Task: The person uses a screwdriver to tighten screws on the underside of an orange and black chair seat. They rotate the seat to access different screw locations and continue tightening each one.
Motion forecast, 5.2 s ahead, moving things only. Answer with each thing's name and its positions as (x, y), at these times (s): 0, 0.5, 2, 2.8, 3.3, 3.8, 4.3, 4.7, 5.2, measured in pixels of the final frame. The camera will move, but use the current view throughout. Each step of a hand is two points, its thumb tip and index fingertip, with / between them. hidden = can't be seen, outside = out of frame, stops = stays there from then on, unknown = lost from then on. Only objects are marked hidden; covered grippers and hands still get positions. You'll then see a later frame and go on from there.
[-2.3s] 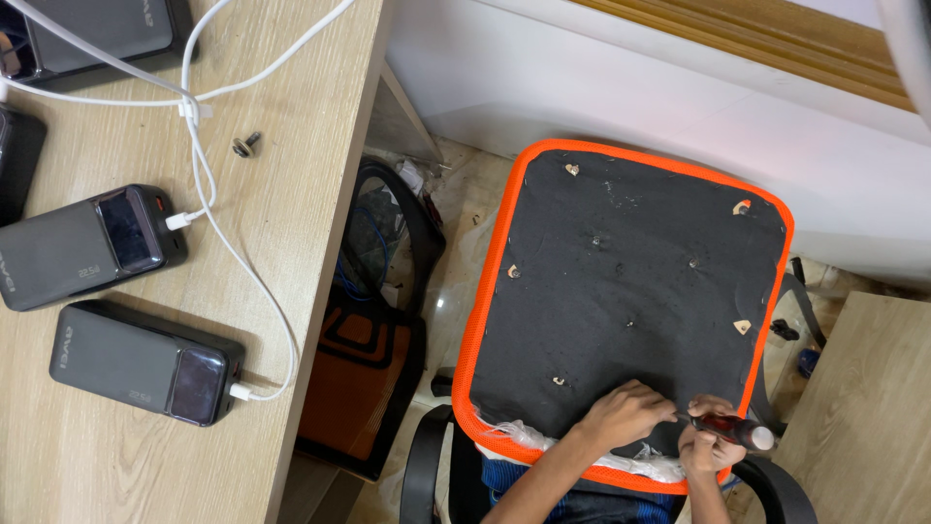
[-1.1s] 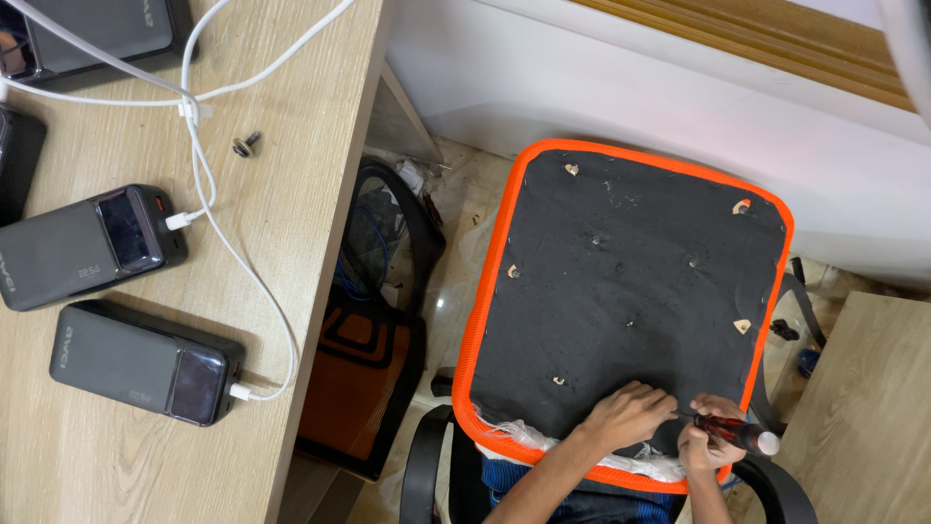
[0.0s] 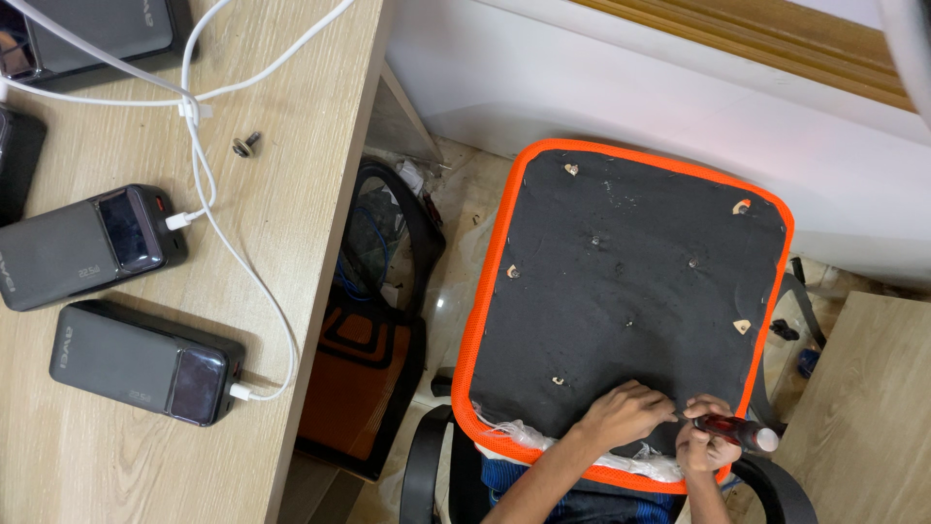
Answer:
screwdriver with dark red handle: (730, 429) (724, 429) (735, 426) (717, 421) (714, 415) (719, 418) (724, 420) (709, 429) (727, 418)
right hand: (697, 431)/(712, 404) (694, 435)/(715, 407) (704, 433)/(725, 407) (696, 429)/(708, 405) (685, 423)/(710, 401) (687, 425)/(705, 403) (688, 420)/(703, 401) (677, 429)/(696, 405) (700, 428)/(709, 400)

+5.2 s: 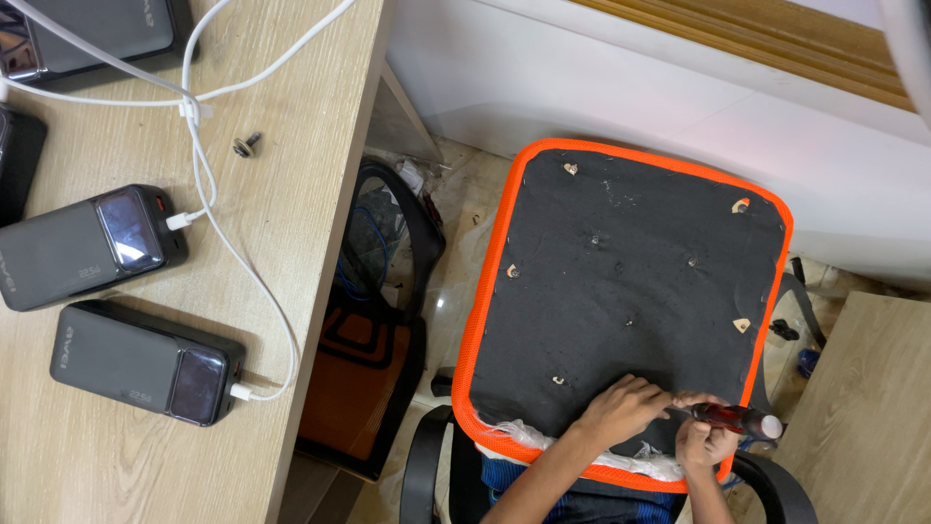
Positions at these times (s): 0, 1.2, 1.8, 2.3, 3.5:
screwdriver with dark red handle: (727, 418) (597, 399) (597, 398) (596, 398) (523, 366)
left hand: (664, 413)/(662, 404) (639, 371)/(640, 342) (636, 382)/(643, 344) (639, 381)/(648, 358) (538, 343)/(530, 326)
right hand: (700, 428)/(710, 400) (638, 391)/(648, 374) (638, 390)/(644, 380) (653, 389)/(666, 390) (726, 357)/(728, 360)

